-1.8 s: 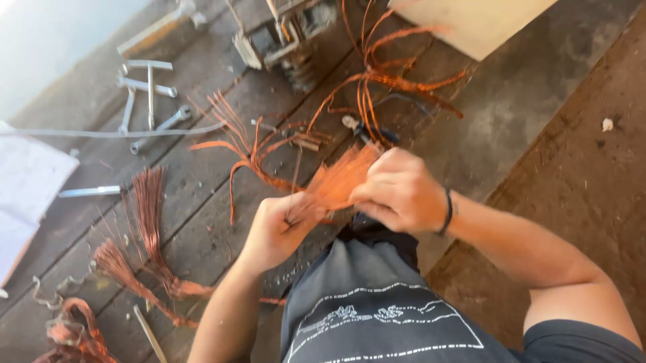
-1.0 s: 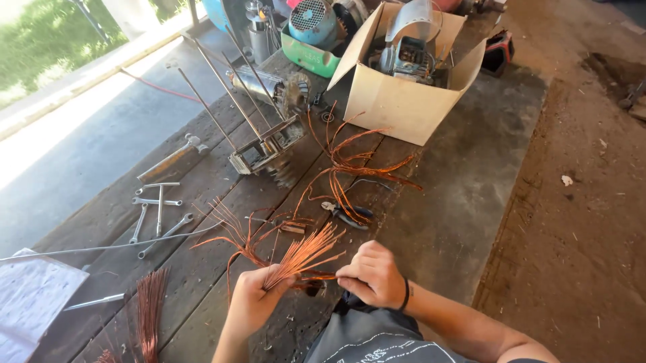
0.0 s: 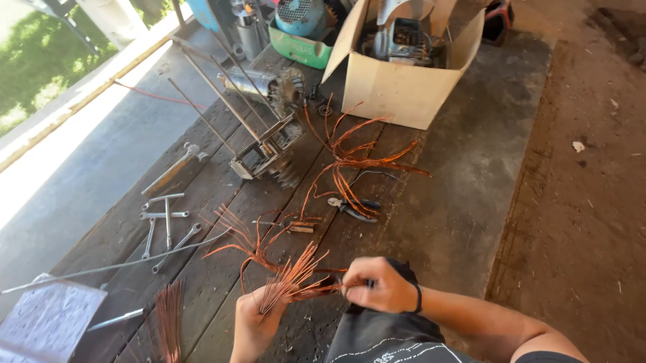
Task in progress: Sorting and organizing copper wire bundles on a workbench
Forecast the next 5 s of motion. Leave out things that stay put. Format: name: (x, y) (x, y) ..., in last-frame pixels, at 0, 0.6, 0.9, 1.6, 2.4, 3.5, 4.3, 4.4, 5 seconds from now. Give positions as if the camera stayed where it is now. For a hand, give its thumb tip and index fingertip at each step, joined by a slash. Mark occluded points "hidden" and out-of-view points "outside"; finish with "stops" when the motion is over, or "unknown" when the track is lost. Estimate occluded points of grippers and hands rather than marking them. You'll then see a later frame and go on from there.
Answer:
fanned copper wire bundle: (289, 283) (273, 283) (280, 259) (271, 254) (313, 265) (294, 261) (284, 251) (296, 256) (313, 273)
left hand: (288, 294)/(294, 290) (291, 298)/(301, 298) (300, 274)/(309, 273) (279, 259)/(288, 245) (329, 278)/(333, 272) (311, 269)/(313, 265) (300, 253)/(304, 251) (314, 261)/(318, 259) (330, 281)/(336, 272)
right hand: (348, 293)/(349, 292) (349, 282)/(346, 266) (361, 256)/(353, 260) (328, 266)/(326, 276) (323, 260)/(325, 261) (320, 251)/(316, 246) (304, 226)/(299, 224) (320, 239)/(315, 234) (342, 251)/(340, 264)

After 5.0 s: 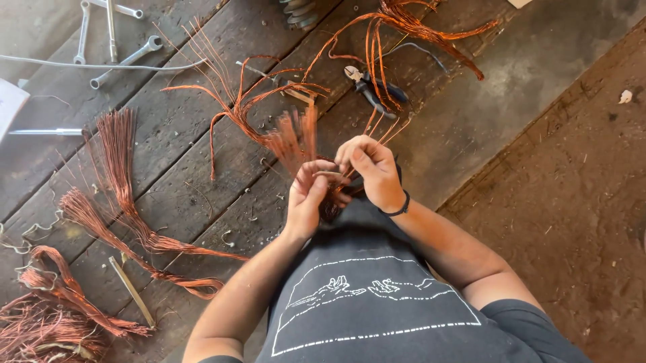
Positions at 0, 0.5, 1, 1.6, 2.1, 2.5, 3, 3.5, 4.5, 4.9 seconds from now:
fanned copper wire bundle: (306, 161) (316, 167) (307, 167) (297, 170) (298, 176) (299, 172) (302, 173) (304, 171) (311, 173) (347, 229)
left hand: (324, 177)/(334, 168) (336, 180)/(345, 175) (326, 177)/(327, 172) (322, 180)/(323, 176) (319, 183)/(319, 178) (318, 180)/(319, 177) (321, 182)/(320, 177) (322, 182)/(323, 179) (331, 186)/(335, 181) (351, 229)/(354, 227)
right hand: (352, 150)/(343, 163) (332, 165)/(332, 156) (332, 161)/(332, 160) (318, 164)/(318, 163) (318, 167)/(317, 169) (323, 164)/(323, 166) (327, 175)/(327, 172) (330, 161)/(329, 155) (339, 178)/(339, 178) (370, 235)/(368, 253)

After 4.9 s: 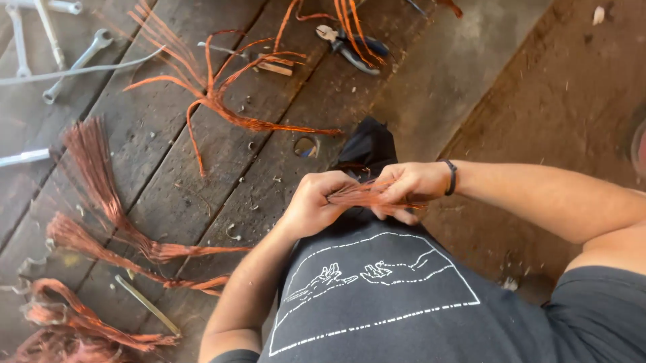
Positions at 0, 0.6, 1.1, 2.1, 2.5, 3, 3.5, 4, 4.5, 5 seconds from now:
fanned copper wire bundle: (353, 196) (340, 175) (333, 173) (309, 170) (299, 167) (298, 163) (292, 161) (280, 165) (295, 153) (289, 152)
left hand: (358, 195)/(360, 192) (355, 181)/(357, 176) (346, 175)/(348, 175) (333, 172)/(333, 171) (327, 169)/(328, 168) (319, 174)/(321, 168) (308, 170)/(315, 166) (299, 176)/(306, 171) (312, 160)/(316, 150) (308, 158)/(307, 152)
right hand: (378, 197)/(379, 216) (375, 188)/(380, 202) (374, 172)/(381, 167) (379, 176)/(383, 141) (376, 159)/(386, 182) (375, 149)/(382, 128) (358, 118)/(361, 130) (329, 142)/(321, 136) (307, 149)/(307, 146) (309, 143)/(312, 145)

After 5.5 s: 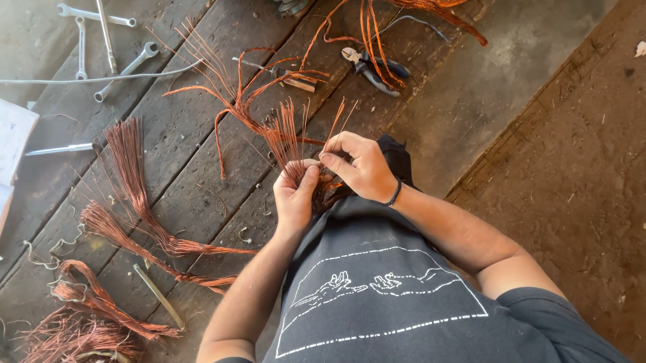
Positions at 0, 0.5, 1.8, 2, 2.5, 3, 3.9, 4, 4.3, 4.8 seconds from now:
fanned copper wire bundle: (296, 161) (300, 160) (301, 159) (299, 161) (301, 159) (304, 155) (316, 158) (316, 158) (306, 164) (306, 164)
left hand: (314, 167)/(316, 163) (320, 170)/(320, 166) (315, 170)/(318, 166) (316, 169)/(316, 165) (317, 167)/(320, 164) (316, 166)/(320, 165) (332, 173)/(335, 168) (332, 173)/(335, 166) (322, 171)/(330, 166) (321, 171)/(328, 169)

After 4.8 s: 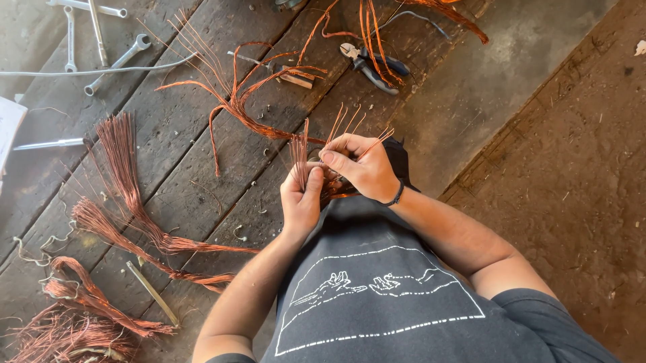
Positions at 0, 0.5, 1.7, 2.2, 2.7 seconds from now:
fanned copper wire bundle: (304, 162) (304, 161) (355, 158) (449, 207) (496, 205)
left hand: (319, 170)/(326, 168) (318, 168)/(324, 166) (359, 167)/(362, 160) (452, 199)/(459, 195) (506, 199)/(497, 199)
right hand: (323, 155)/(322, 153) (323, 156)/(321, 154) (380, 148)/(376, 148) (468, 219)/(461, 236) (536, 224)/(510, 251)

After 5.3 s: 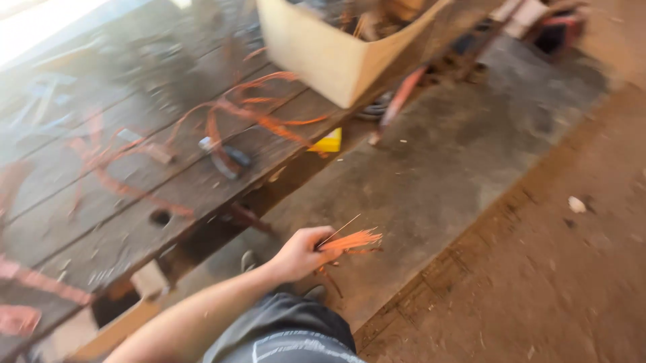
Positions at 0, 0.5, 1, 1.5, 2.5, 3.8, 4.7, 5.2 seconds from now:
fanned copper wire bundle: (341, 245) (300, 225) (162, 209) (142, 191) (77, 167) (141, 205) (142, 215) (141, 218)
left hand: (340, 257)/(340, 254) (302, 242)/(301, 232) (170, 226)/(166, 216) (111, 211)/(121, 194) (94, 191)/(95, 192) (144, 223)/(153, 223) (139, 241)/(148, 233) (139, 242)/(148, 240)

